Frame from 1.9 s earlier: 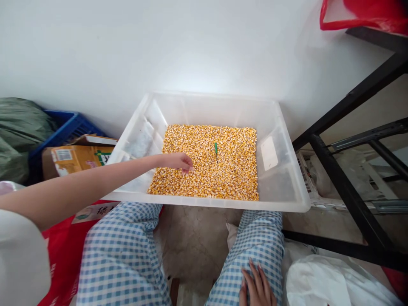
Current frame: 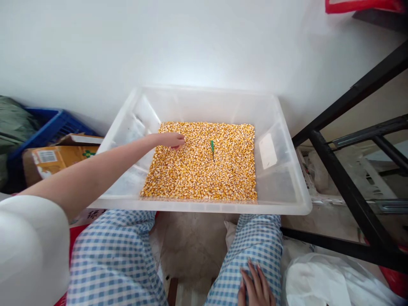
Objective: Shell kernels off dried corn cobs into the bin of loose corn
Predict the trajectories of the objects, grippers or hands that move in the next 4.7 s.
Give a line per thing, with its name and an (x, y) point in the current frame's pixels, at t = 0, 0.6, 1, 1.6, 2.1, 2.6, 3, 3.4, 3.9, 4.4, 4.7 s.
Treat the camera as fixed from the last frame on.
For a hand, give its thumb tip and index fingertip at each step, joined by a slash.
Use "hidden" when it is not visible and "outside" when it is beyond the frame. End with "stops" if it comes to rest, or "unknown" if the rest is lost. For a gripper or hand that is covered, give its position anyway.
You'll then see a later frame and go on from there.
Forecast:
left hand: (183, 145)/(179, 150) (187, 153)/(181, 154) (188, 155)/(181, 155) (190, 146)/(180, 149) (189, 139)/(188, 143) (186, 153)/(180, 155) (188, 154)/(182, 154) (186, 152)/(179, 152) (193, 129)/(188, 137) (190, 143)/(182, 145) (187, 150)/(181, 151)

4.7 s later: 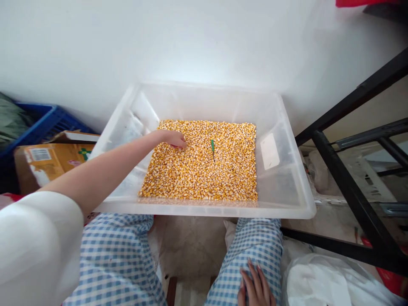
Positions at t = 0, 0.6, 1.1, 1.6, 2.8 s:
left hand: (186, 149)/(180, 151) (192, 156)/(186, 156) (197, 148)/(188, 150) stops

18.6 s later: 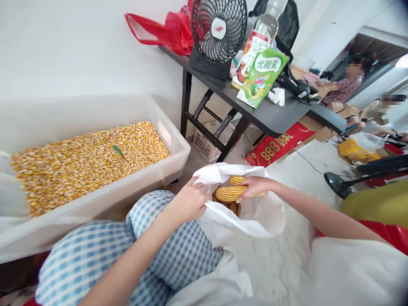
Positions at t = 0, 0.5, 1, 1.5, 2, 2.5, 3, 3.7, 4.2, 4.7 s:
white plastic bag: (242, 212) (135, 205) stops
dried yellow corn cob: (229, 194) (217, 182) (115, 187) (81, 139) (1, 117) outside outside outside outside hidden
dried yellow corn cob: (241, 181) (237, 161) (155, 156) (116, 117) (51, 96) (5, 101) outside outside outside outside
pale strip of corn husk: hidden hidden (65, 186) (60, 156) (1, 175) outside outside outside outside outside
left hand: (205, 204)/(206, 205) (182, 178)/(188, 185) (16, 148)/(44, 172) (27, 141)/(71, 158) outside/(16, 150) outside outside/(6, 161) unknown
right hand: (242, 199)/(243, 193) (251, 169)/(229, 171) (169, 150)/(151, 173) (122, 114)/(110, 127) (65, 93)/(36, 114) (21, 95)/outside outside outside outside/(4, 158) (2, 176)/(13, 162)

